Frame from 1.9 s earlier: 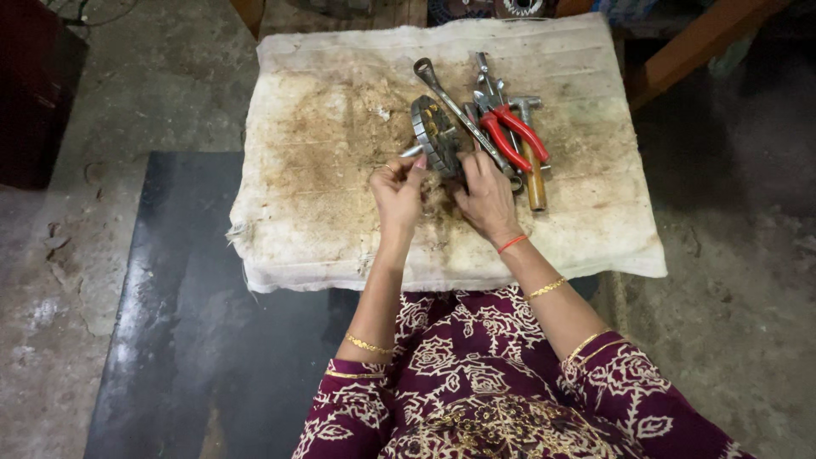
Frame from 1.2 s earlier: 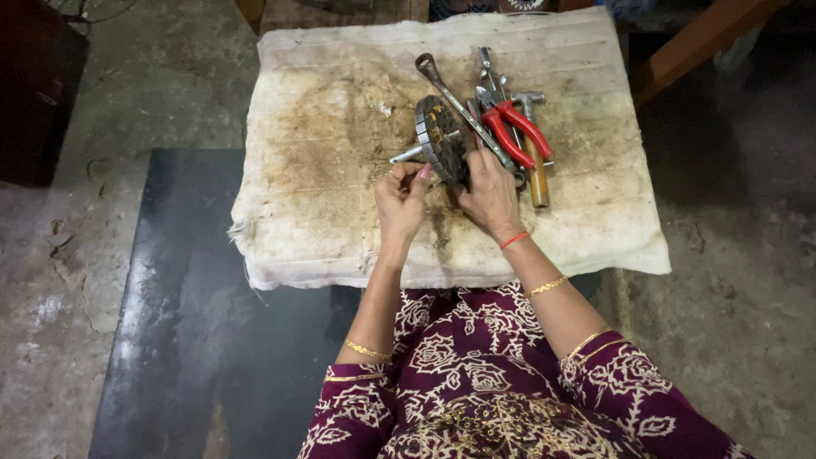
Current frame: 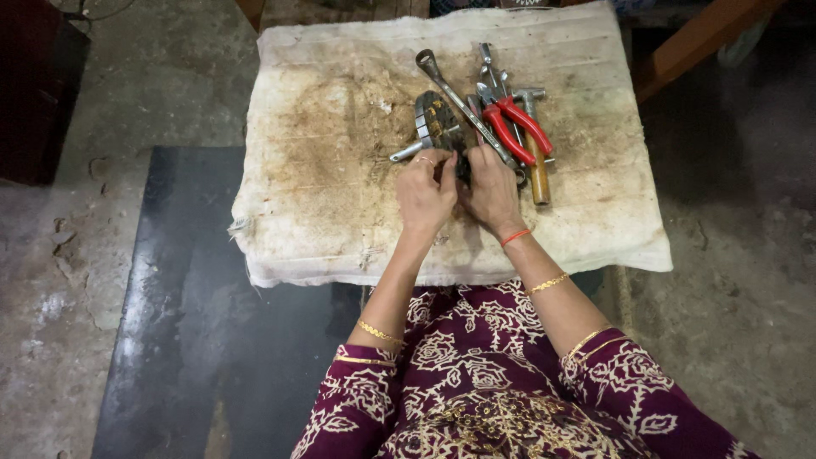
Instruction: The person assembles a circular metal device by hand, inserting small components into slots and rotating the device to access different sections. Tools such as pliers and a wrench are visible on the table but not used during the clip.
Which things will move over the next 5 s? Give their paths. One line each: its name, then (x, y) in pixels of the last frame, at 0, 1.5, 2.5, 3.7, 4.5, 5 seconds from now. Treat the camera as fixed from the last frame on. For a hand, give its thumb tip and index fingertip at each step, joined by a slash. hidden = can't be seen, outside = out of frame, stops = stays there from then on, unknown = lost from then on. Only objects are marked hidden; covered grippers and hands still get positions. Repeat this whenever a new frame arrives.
left hand: (451, 158)/(449, 157) (417, 122)/(405, 126) (425, 151)/(422, 146) (390, 128)/(385, 133) (393, 146)/(377, 130) (425, 149)/(425, 145)

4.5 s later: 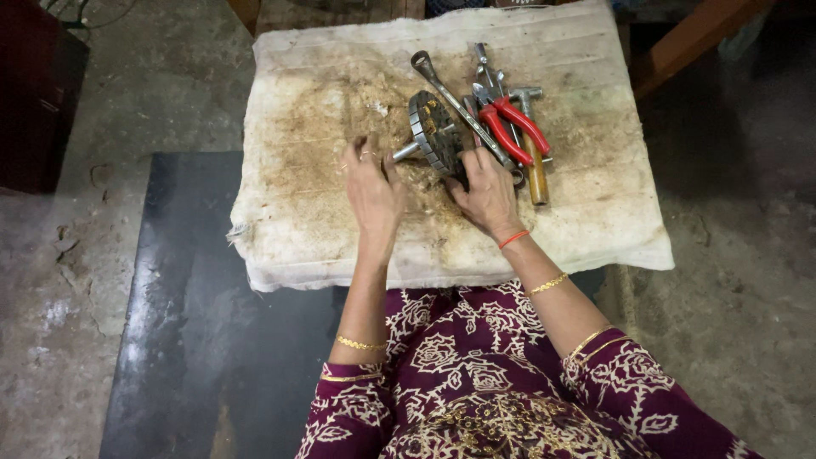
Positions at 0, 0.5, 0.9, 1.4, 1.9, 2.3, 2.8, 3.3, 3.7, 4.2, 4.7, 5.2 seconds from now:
left hand: (388, 150)/(372, 134) (420, 152)/(420, 147) (414, 159)/(415, 160) (416, 161)/(418, 152) (417, 162)/(420, 160) (435, 151)/(433, 155) (378, 128)/(383, 137) (363, 163)/(363, 183) (391, 137)/(384, 123) (409, 156)/(405, 145) (424, 162)/(420, 162) (373, 132)/(378, 139)

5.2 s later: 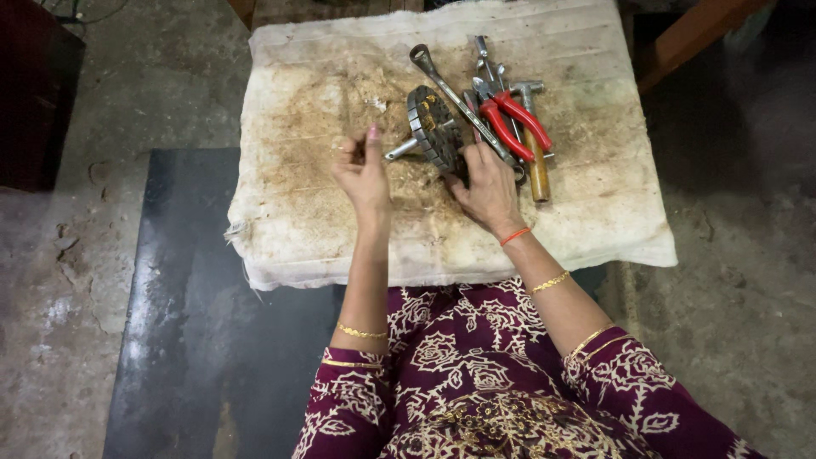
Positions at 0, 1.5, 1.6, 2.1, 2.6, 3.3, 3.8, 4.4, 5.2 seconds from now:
left hand: (372, 129)/(377, 137) (370, 169)/(351, 161) (378, 166)/(360, 150) (400, 155)/(390, 138) (419, 146)/(411, 133) (406, 149)/(405, 138) (406, 140)/(409, 141) (408, 134)/(412, 135) (411, 146)/(412, 146)

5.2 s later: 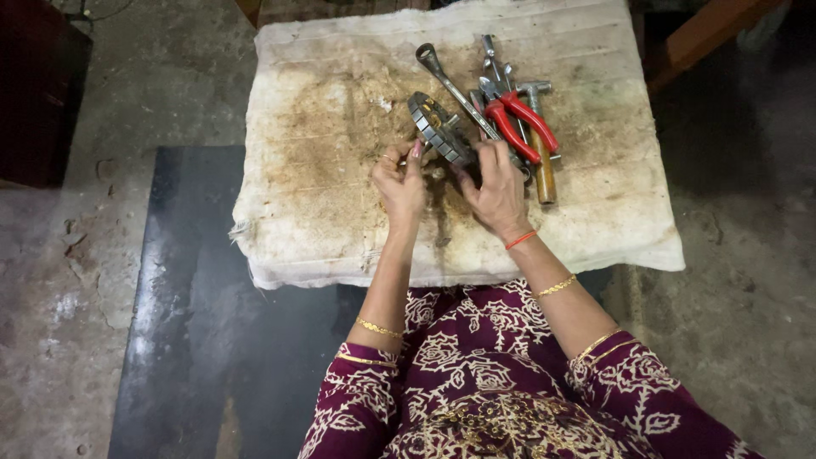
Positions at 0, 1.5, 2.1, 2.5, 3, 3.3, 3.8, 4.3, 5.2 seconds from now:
round slotted metal stator with shaft: (441, 130) (455, 132) (464, 138) (462, 137) (459, 134) (458, 134) (454, 130) (442, 125) (429, 122)
left hand: (416, 146)/(418, 146) (421, 162)/(415, 123) (433, 167)/(411, 115) (431, 168)/(419, 116) (430, 156)/(417, 114) (446, 166)/(412, 114) (459, 160)/(442, 168) (452, 151)/(446, 159) (441, 140)/(431, 148)
right hand: (460, 172)/(475, 144) (460, 160)/(472, 160) (456, 159)/(455, 159) (456, 158)/(458, 161) (458, 152)/(465, 161) (459, 151)/(467, 156) (457, 149)/(463, 149) (457, 136)/(466, 140) (456, 122)/(466, 128)

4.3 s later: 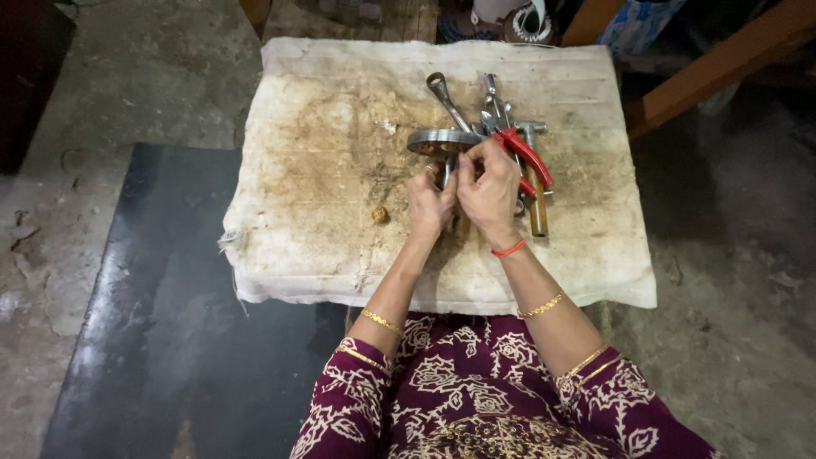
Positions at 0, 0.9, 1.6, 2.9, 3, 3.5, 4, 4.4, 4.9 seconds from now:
left hand: (454, 169)/(446, 176) (444, 157)/(433, 164) (444, 159)/(430, 163) (441, 169)/(431, 171) (440, 168)/(427, 174) (438, 171)/(430, 172) (438, 172)/(432, 168) (437, 176)/(431, 172) (441, 166)/(422, 170)
right hand: (463, 155)/(472, 160) (464, 142)/(472, 149) (453, 133)/(459, 137) (472, 111)/(479, 110) (472, 111)/(480, 113) (469, 105)/(476, 107) (460, 107)/(466, 110) (455, 103)/(462, 107) (486, 131)/(486, 141)

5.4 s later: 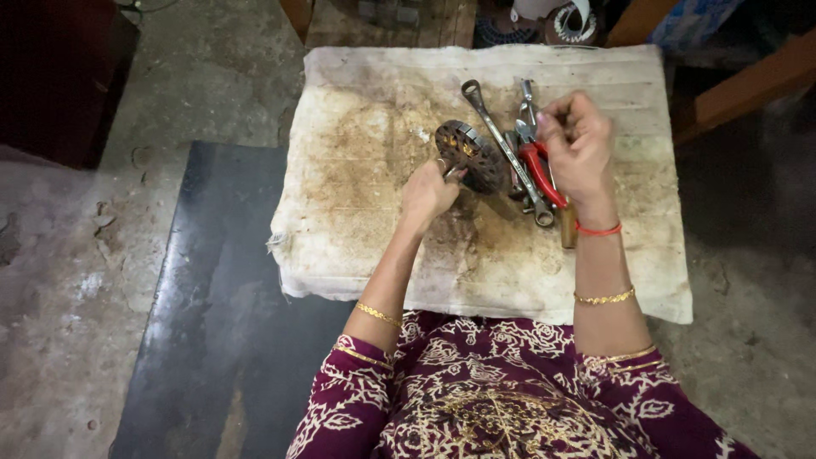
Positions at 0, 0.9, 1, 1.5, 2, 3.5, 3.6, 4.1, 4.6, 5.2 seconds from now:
right hand: (543, 116)/(546, 119) (379, 177)/(377, 173) (382, 175)/(379, 164) (476, 161)/(490, 138) (471, 156)/(485, 145) (482, 147)/(493, 146) (484, 149)/(492, 142) (492, 141)/(497, 135) (487, 149)/(496, 132) (483, 151)/(489, 141)

